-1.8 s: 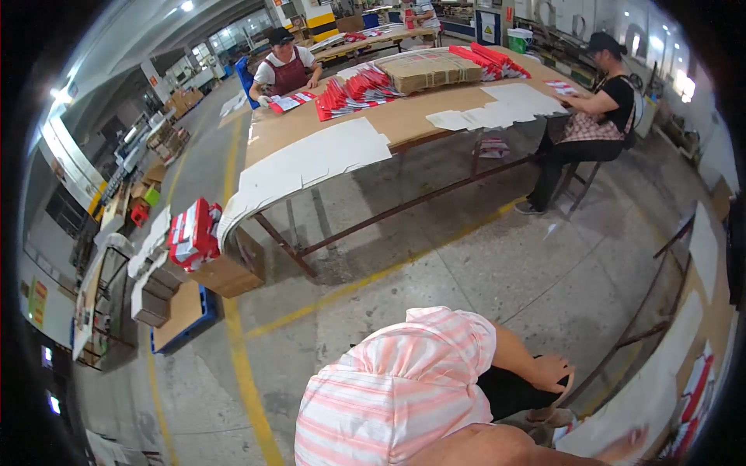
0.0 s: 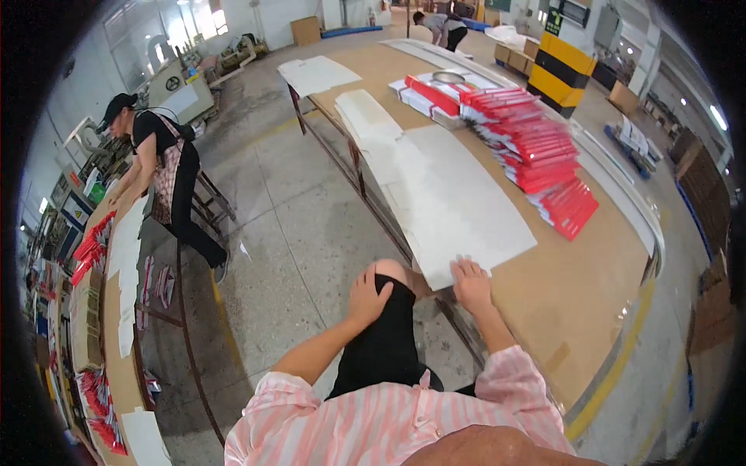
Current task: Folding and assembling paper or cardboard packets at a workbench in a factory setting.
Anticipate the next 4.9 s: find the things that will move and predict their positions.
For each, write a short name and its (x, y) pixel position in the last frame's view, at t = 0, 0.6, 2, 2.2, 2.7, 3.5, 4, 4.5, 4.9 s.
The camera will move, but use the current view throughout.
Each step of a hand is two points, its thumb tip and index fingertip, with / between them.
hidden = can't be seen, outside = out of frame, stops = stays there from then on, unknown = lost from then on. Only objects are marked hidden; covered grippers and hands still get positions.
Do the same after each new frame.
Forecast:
red and white carton blank: (443, 204) (482, 248) (539, 324) (562, 353) (565, 343) (552, 326) (551, 320) (555, 339) (564, 341)
left hand: (389, 285)/(370, 265) (422, 269)/(419, 238) (524, 324)/(528, 321) (533, 356)/(545, 354) (523, 356)/(531, 348) (494, 313)/(493, 304) (502, 275)/(498, 266) (517, 294)/(515, 299) (514, 334)/(525, 320)
right hand: (459, 283)/(456, 261) (542, 329)/(540, 307) (577, 403)/(590, 404) (598, 393)/(609, 393) (560, 369)/(573, 357) (549, 372)/(560, 356) (549, 365)/(562, 357) (548, 382)/(560, 372) (539, 375)/(555, 361)

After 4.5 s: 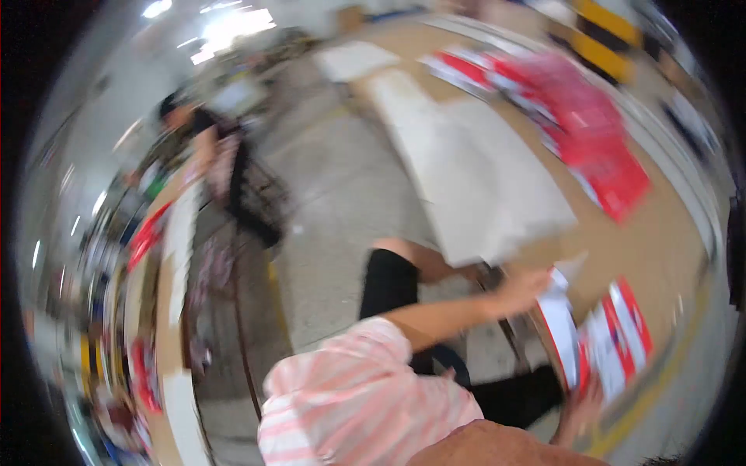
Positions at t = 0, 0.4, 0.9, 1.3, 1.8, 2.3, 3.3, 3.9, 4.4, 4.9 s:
red and white carton blank: (594, 338) (606, 341) (606, 339) (592, 366) (627, 261) (624, 194) hidden hidden hidden hidden
red and white carton blank: (478, 175) (478, 175) (478, 175) (478, 175) (478, 175) (478, 175) (536, 276) (567, 317) (578, 321) (609, 353)
left hand: (549, 282)/(548, 287) (544, 329)/(558, 313) (553, 330)/(571, 316) (543, 354)/(554, 349) (443, 322)/(449, 317) (471, 328)/(483, 317) (526, 346)/(539, 337) (561, 316)/(560, 308) (569, 367)/(583, 361) (570, 362)/(579, 361)
right hand: (580, 388)/(596, 378) (567, 380)/(588, 366) (564, 378)/(585, 363) (533, 394)/(536, 385) (657, 304)/(660, 293) (638, 222)/(641, 222) (566, 364)/(583, 344) (583, 429)/(592, 423) (603, 392)/(622, 392) (629, 389)/(643, 388)

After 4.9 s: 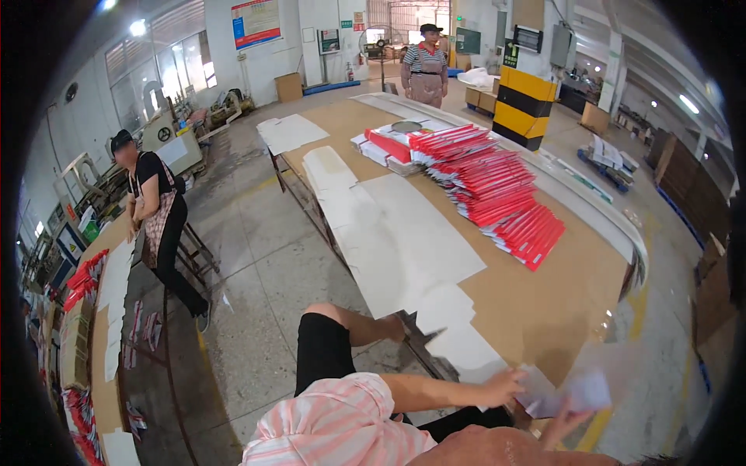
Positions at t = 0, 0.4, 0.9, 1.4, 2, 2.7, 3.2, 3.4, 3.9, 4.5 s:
red and white carton blank: (548, 379) (548, 365) (525, 368) (534, 371) (534, 372) (535, 373) (530, 391) (542, 357) (569, 271) hidden
left hand: (511, 396)/(520, 393) (487, 397)/(485, 389) (468, 339)/(461, 328) (434, 337)/(445, 330) (451, 303)/(455, 315) (489, 372)/(501, 356) (486, 394)/(495, 388) (461, 360)/(476, 344) (389, 328)/(404, 294) (407, 270)/(415, 261)
right hand: (576, 399)/(591, 395) (536, 405)/(553, 387) (522, 405)/(535, 386) (521, 412)/(536, 394) (531, 409)/(545, 391) (507, 404)/(525, 391) (485, 416)/(479, 410) (534, 418)/(538, 404) (578, 280)/(581, 276) (516, 346)/(521, 327)

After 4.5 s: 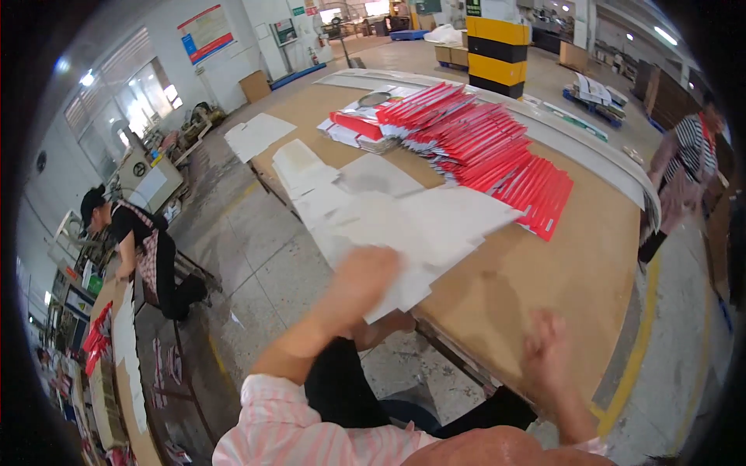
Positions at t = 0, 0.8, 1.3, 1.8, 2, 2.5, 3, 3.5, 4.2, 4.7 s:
red and white carton blank: (390, 233) (522, 338) (537, 342) (566, 358) (538, 326) (548, 327) (541, 328) (547, 344) (548, 348) (549, 352)
left hand: (389, 280)/(396, 267) (506, 343)/(503, 335) (533, 381)/(544, 372) (528, 374)/(533, 370) (521, 392)/(529, 382) (535, 349)/(544, 335) (475, 322)/(470, 318) (453, 311)/(454, 302) (485, 334)/(483, 322) (497, 364)/(505, 341)
right hand: (531, 337)/(535, 316) (570, 431)/(576, 425) (576, 401)/(597, 383) (599, 392)/(614, 384) (545, 376)/(558, 351) (551, 387)/(566, 368) (540, 381)/(553, 359) (543, 394)/(558, 374) (537, 393)/(551, 372) (523, 393)/(541, 373)

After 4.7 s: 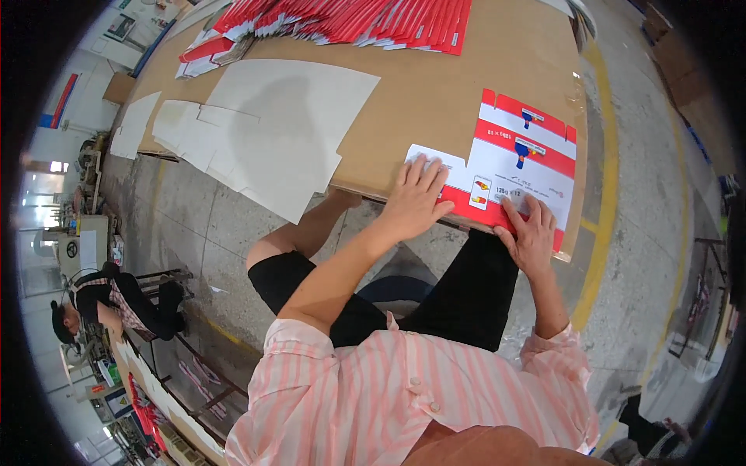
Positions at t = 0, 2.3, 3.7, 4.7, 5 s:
red and white carton blank: (274, 128) (246, 142) (472, 171) (517, 171) (492, 166)
left hand: (452, 206)/(449, 176) (366, 240)/(362, 228) (465, 187)/(473, 170) (489, 187)/(490, 166) (407, 190)/(395, 185)
right hand: (497, 228)/(509, 201) (345, 135)/(323, 125) (572, 223)/(596, 212) (534, 216)/(543, 190) (520, 219)/(525, 188)

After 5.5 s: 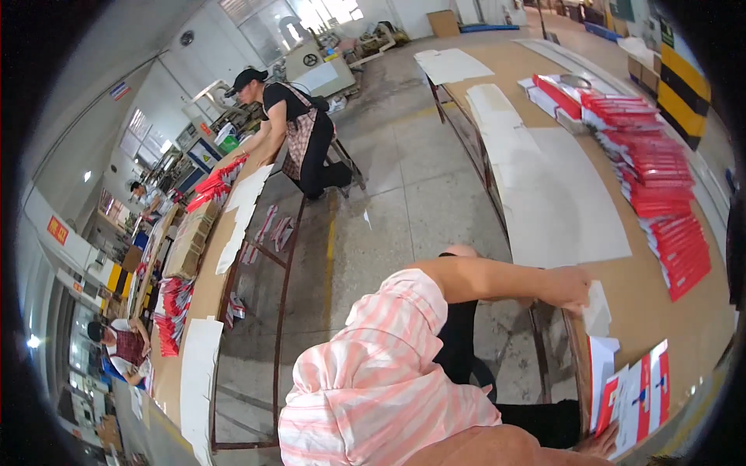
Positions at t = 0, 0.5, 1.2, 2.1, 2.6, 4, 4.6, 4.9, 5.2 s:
red and white carton blank: (624, 384) (622, 384) (622, 396) (634, 380) (690, 287) hidden hidden hidden hidden
red and white carton blank: (548, 192) (548, 192) (548, 192) (548, 192) (548, 192) (611, 378) (613, 383) (608, 398) (616, 374)
left hand: (572, 316)/(582, 309) (574, 300)/(572, 310) (583, 378)/(601, 366) (545, 286)/(564, 264) (513, 267)/(540, 248) (585, 398)/(590, 392) (593, 360)/(601, 357) (588, 408)/(597, 408) (559, 404)/(580, 402)
right hand: (596, 429)/(618, 419) (591, 437)/(613, 424) (580, 423)/(604, 416) (637, 442)/(649, 430) (685, 300)/(688, 301) outside outside (614, 434)/(637, 439) (594, 424)/(616, 411)

